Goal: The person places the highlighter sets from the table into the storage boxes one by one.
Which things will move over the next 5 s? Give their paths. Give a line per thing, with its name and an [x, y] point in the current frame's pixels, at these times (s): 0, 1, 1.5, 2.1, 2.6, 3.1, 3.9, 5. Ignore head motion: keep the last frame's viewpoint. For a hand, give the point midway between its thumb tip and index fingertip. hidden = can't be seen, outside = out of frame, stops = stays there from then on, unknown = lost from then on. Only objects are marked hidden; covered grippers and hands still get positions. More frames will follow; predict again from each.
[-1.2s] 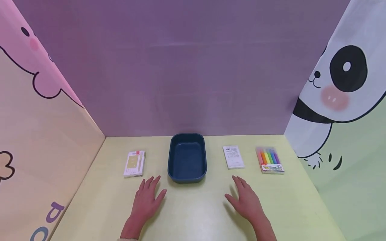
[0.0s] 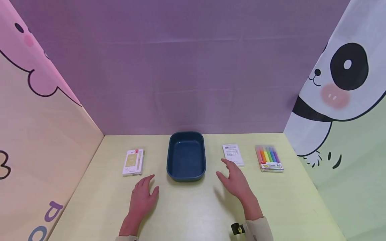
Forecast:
left hand: [152, 179] [150, 181] [150, 181] [149, 181] [148, 179] [148, 176] [137, 172] [132, 170]
right hand: [214, 165] [207, 160] [204, 157] [202, 155] [200, 153] stops

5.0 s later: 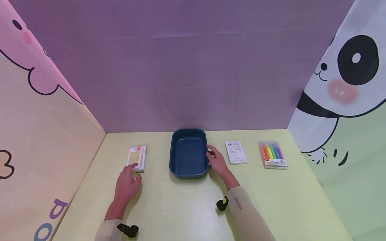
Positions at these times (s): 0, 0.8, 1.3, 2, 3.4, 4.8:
left hand: [135, 168] [135, 160] [134, 160] [134, 161] [134, 163] [138, 160]

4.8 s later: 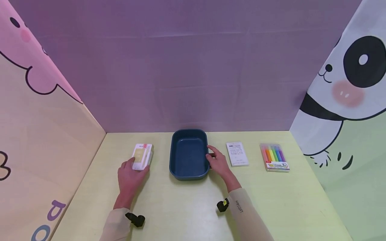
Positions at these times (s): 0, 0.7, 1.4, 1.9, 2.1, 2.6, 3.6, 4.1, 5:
white highlighter box with yellow panel and red logo: [142, 157] [147, 152] [151, 150] [157, 149] [158, 149] [165, 149] [175, 146] [179, 147] [184, 147]
left hand: [138, 161] [142, 157] [145, 155] [151, 154] [153, 155] [158, 154] [167, 152] [171, 153] [177, 152]

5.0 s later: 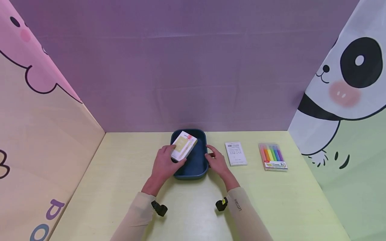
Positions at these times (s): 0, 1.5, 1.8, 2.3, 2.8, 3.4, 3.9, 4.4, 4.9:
white highlighter box with yellow panel and red logo: [183, 147] [191, 148] [189, 157] stops
left hand: [176, 151] [182, 153] [180, 148] [172, 149] [166, 151] [168, 149] stops

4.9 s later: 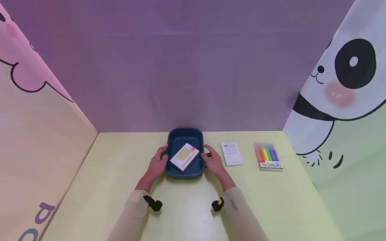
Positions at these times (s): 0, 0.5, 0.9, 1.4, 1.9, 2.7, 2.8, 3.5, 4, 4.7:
right hand: [198, 149] [197, 148] [197, 148] [200, 146] [208, 147] [215, 149] [216, 149] [221, 150] [223, 152] [224, 154]

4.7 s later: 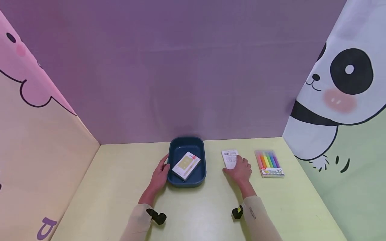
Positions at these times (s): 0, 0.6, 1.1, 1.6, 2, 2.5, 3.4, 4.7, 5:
white highlighter box with printed text: [232, 161] [232, 161] [231, 161] [230, 160] [227, 157] [224, 152] [215, 146] [194, 147] [191, 148]
right hand: [225, 161] [224, 162] [225, 162] [224, 162] [221, 158] [218, 153] [210, 148] [191, 150] [189, 151]

